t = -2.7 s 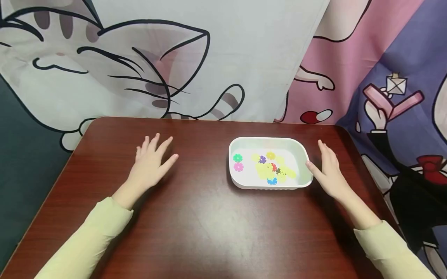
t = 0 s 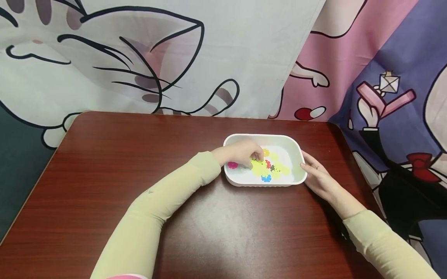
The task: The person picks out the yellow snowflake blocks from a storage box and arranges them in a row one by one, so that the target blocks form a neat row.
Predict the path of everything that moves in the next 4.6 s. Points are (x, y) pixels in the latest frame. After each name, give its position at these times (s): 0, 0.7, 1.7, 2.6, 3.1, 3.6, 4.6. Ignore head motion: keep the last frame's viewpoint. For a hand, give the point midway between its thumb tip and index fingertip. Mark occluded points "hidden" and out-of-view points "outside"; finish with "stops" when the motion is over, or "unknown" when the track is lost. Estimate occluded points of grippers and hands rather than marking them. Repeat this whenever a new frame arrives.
yellow snowflake block: hidden (258, 162) (260, 162) (229, 140) (207, 150) (206, 161) (206, 164)
left hand: (257, 165) (259, 165) (260, 157) (226, 136) (205, 147) (203, 159) (203, 160)

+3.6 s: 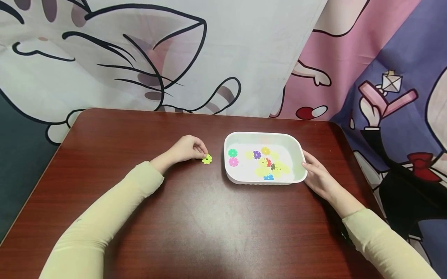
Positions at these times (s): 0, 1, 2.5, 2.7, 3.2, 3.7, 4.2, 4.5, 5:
left hand: (205, 157) (204, 158) (246, 142) (251, 148) (252, 155) (252, 155) (251, 157) (252, 158) (254, 152)

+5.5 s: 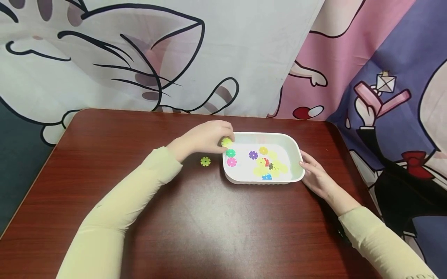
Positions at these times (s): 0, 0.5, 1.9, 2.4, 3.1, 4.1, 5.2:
yellow snowflake block: (226, 143) (200, 153) (196, 161) stops
left hand: (229, 146) (201, 156) (197, 162) (209, 149) (247, 146) (267, 165) (265, 168)

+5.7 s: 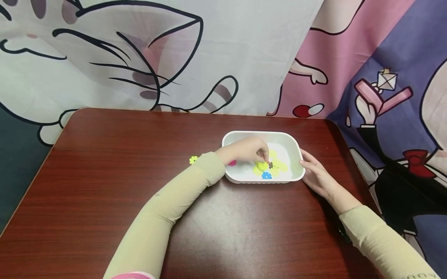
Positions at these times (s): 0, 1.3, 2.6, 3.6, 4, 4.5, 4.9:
yellow snowflake block: (263, 166) (205, 137) (183, 159) stops
left hand: (265, 162) (203, 134) (180, 155) (181, 156) (186, 150) (207, 139) (234, 139)

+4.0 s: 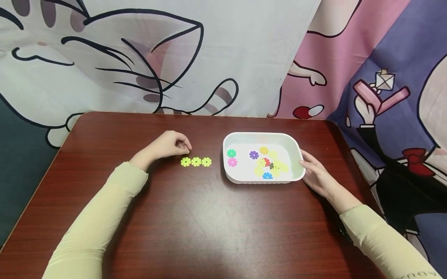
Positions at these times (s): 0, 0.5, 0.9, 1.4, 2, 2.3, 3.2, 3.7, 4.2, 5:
yellow snowflake block: (261, 163) (261, 163) (261, 163) (261, 163) (261, 163) (261, 163) (261, 162) (261, 163) (260, 161) (249, 141)
left hand: (187, 151) (208, 140) (234, 139) (254, 149) (262, 158) (264, 157) (263, 162) (263, 160) (264, 159) (248, 138)

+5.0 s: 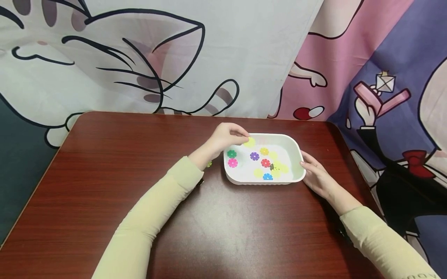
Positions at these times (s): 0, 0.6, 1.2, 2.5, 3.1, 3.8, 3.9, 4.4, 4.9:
yellow snowflake block: (249, 142) (219, 145) (195, 153) (175, 162) stops
left hand: (249, 138) (217, 141) (192, 149) (172, 160) (171, 160) (172, 160) (171, 160) (173, 157) (194, 145)

